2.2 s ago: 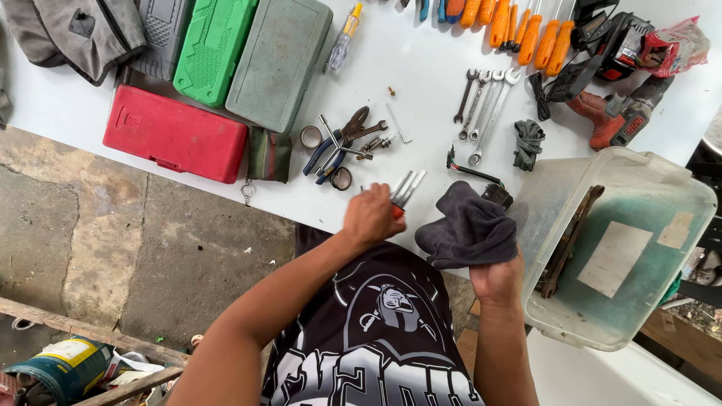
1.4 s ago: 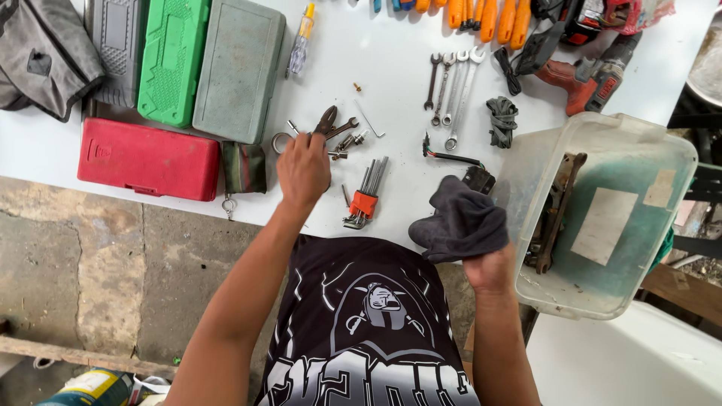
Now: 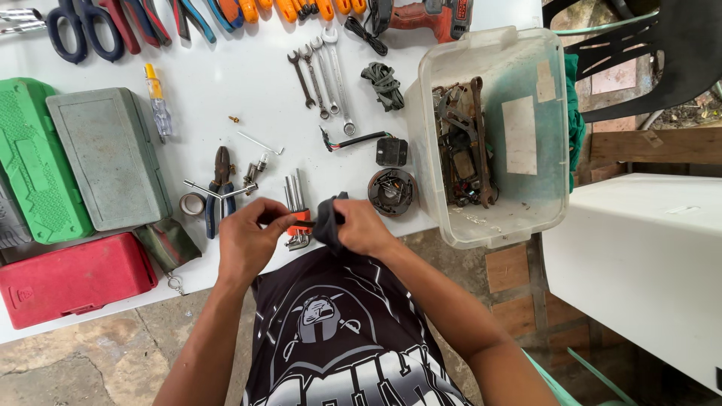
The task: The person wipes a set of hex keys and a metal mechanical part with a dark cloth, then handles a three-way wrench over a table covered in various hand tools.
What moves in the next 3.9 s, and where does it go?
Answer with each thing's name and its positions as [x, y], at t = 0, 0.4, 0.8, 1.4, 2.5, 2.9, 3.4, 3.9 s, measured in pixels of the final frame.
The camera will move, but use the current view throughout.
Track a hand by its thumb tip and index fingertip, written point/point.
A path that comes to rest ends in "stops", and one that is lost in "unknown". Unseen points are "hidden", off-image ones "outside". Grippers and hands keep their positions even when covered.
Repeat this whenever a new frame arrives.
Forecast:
dark cloth: [328, 222] [336, 207] [332, 217] [331, 227] [336, 225] [360, 210] [375, 204] [338, 204]
small dark open-end wrench: [302, 223] [316, 220] [308, 219] [286, 203] [243, 162] [292, 90] [298, 76] [298, 76]
left hand: [292, 218]/[286, 213] [314, 232]/[306, 227] [294, 224]/[290, 216] [295, 218]/[296, 220] [236, 180]/[239, 178] [294, 100]/[293, 103] [287, 100]/[289, 101] [301, 243]/[279, 237]
right hand: [317, 227]/[321, 221] [331, 198]/[327, 189] [327, 214]/[324, 204] [332, 226]/[327, 216] [340, 222]/[332, 214] [368, 207]/[361, 197] [389, 195]/[383, 183] [338, 189]/[332, 189]

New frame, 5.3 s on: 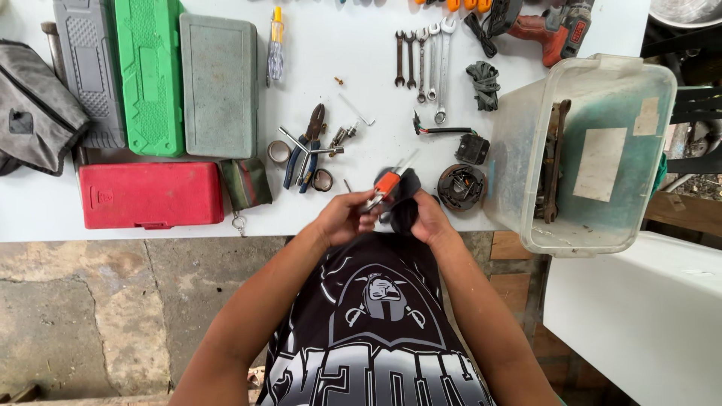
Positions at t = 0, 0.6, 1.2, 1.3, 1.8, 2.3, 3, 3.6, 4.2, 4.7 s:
dark cloth: [404, 203] [394, 200] [386, 191] [388, 191] [409, 198] [433, 203] [433, 197] [426, 208] [433, 200] [445, 195]
hex key set in orange holder: [387, 184] [384, 186] [371, 184] [374, 181] [384, 172] [426, 181] [428, 178] [425, 185] [428, 186] [442, 178]
large long hex key: hidden hidden hidden hidden hidden hidden hidden hidden [409, 182] [434, 171]
left hand: [369, 188]/[384, 201] [372, 199]/[364, 204] [365, 200]/[358, 196] [363, 199]/[354, 196] [363, 194]/[366, 190] [396, 204]/[403, 195] [404, 209]/[395, 195] [381, 179]/[380, 166] [401, 195]/[390, 197] [386, 192]/[393, 198]
right hand: [409, 184]/[394, 185] [400, 179]/[394, 176] [386, 176]/[375, 174] [386, 179]/[381, 175] [416, 185]/[402, 175] [446, 191]/[420, 167] [442, 178]/[426, 164] [443, 174]/[420, 175] [439, 187]/[428, 177] [455, 182]/[437, 168]

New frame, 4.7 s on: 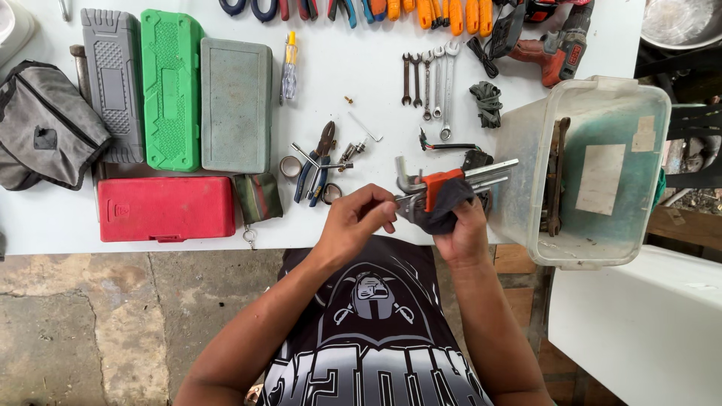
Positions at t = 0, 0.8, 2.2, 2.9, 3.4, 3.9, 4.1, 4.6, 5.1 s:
dark cloth: [444, 206] [437, 211] [439, 211] [383, 213] [452, 180] [447, 212] [458, 202] [462, 179] [446, 209]
hex key set in orange holder: [442, 187] [425, 201] [410, 178] stops
large long hex key: [434, 183] hidden [354, 185] [435, 170] [442, 218] [438, 222] [439, 249] [455, 229] [475, 139]
left hand: [388, 202]/[394, 208] [406, 223]/[398, 200] [306, 195]/[296, 226] [417, 252]/[398, 252] [378, 248]/[367, 273] [386, 267]/[365, 275] [395, 296]/[383, 282] [408, 294]/[396, 282] [397, 244]/[401, 217]
right hand: [454, 194]/[437, 180] [442, 196]/[429, 191] [459, 200]/[458, 190] [428, 207]/[420, 203] [535, 155]/[499, 161] [493, 208]/[463, 180] [516, 193]/[489, 187] [525, 162]/[491, 153] [474, 187]/[440, 197]

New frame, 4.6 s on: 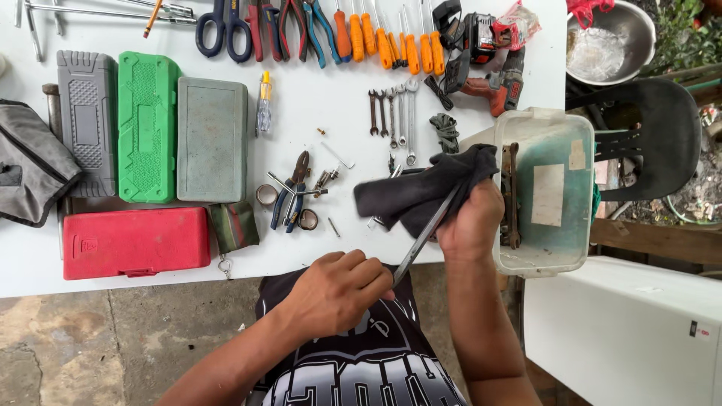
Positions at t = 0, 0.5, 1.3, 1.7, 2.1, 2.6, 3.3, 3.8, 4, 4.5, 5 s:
dark cloth: [429, 188] [418, 214] [420, 212] [437, 210] [373, 262] [395, 221] [383, 232] [364, 220] [373, 223] [401, 230] [422, 221]
hex key set in orange holder: [383, 191] [383, 191] [383, 191] [383, 191] [383, 191] [383, 191] [383, 191] [374, 187] [386, 185] [457, 187] [503, 184]
large long hex key: [428, 231] [437, 151] [402, 199] [405, 224] [375, 216] [385, 229] [311, 218] [329, 222] [334, 211] [382, 196] [398, 224]
left hand: [392, 293]/[381, 283] [380, 243]/[383, 216] [384, 214]/[364, 223] [390, 242]/[375, 254] [371, 208]/[370, 202] [400, 209]/[388, 210] [319, 218]/[314, 216] [331, 237]/[325, 229] [346, 222]/[339, 225] [386, 215]/[379, 225] [377, 253]/[381, 225]
right hand: [479, 169]/[451, 164] [440, 192]/[412, 204] [448, 192]/[431, 194] [428, 213]/[426, 206] [387, 232]/[384, 249] [372, 246]/[379, 250] [399, 207]/[386, 211] [353, 203]/[357, 202] [377, 197]/[363, 199] [411, 204]/[387, 202] [437, 201]/[414, 184]

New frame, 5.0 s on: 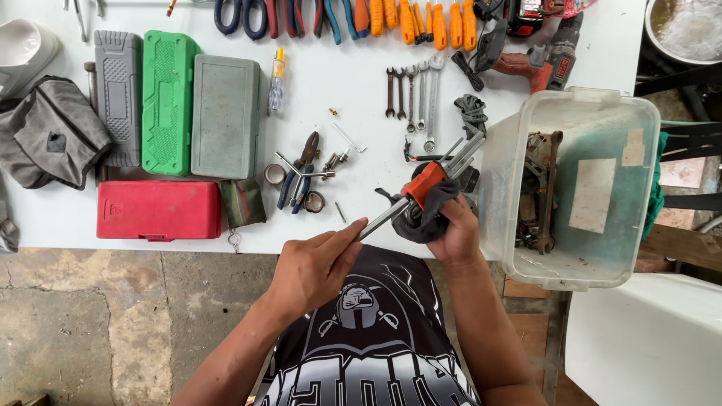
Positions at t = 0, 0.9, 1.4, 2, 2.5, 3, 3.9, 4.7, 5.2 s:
dark cloth: [424, 217] [414, 223] [432, 220] [415, 239] [408, 239] [419, 231] [398, 205] [395, 214] [403, 206]
hex key set in orange holder: [425, 184] [412, 197] [440, 190] [414, 211] [408, 205] [422, 207] [387, 181] [382, 189] [378, 196]
large long hex key: [382, 219] [368, 241] [378, 221] [391, 231] hidden hidden hidden hidden hidden
slimmer long hex key: hidden hidden hidden hidden hidden hidden [332, 195] [411, 205] [404, 196]
left hand: [357, 247]/[364, 218] [362, 223]/[368, 238] [338, 235]/[334, 259] [371, 248]/[367, 235] [373, 218]/[378, 208] [389, 223]/[372, 225] [306, 225]/[312, 228] [377, 233]/[386, 249] [388, 253]/[378, 256]
right hand: [440, 196]/[421, 176] [431, 203]/[413, 195] [456, 200]/[436, 187] [439, 210]/[419, 214] [430, 209]/[407, 204] [422, 217]/[421, 199] [393, 183]/[387, 185] [428, 223]/[395, 222] [428, 187]/[412, 191]

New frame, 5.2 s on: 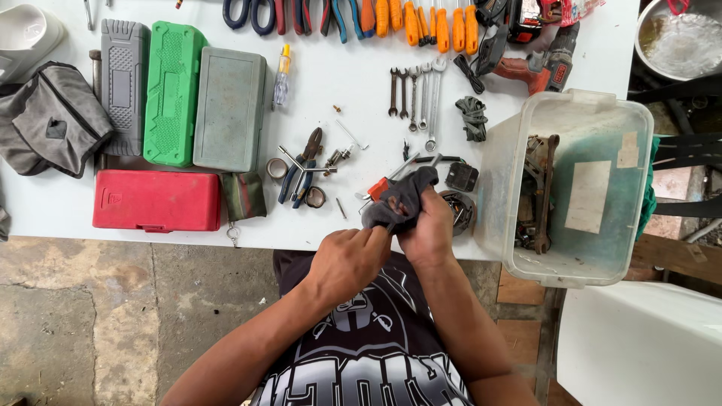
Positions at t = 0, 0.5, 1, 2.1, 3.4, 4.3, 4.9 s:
dark cloth: [400, 202] [454, 187] [349, 209] [430, 190] [399, 213] [382, 225] [375, 227]
slimmer long hex key: [403, 189] [396, 176] [419, 181] [428, 227] [402, 240] [333, 211] [344, 217]
left hand: [386, 245]/[377, 247] [369, 225]/[368, 244] [382, 231]/[390, 250] [409, 267]/[397, 266] [399, 244]/[401, 231] [328, 225]/[319, 234] [332, 234]/[324, 241]
right hand: [426, 183]/[409, 187] [467, 188]/[447, 162] [402, 222]/[392, 227] [467, 172]/[450, 173] [392, 223]/[394, 212] [406, 219]/[413, 204] [381, 181]/[384, 193]

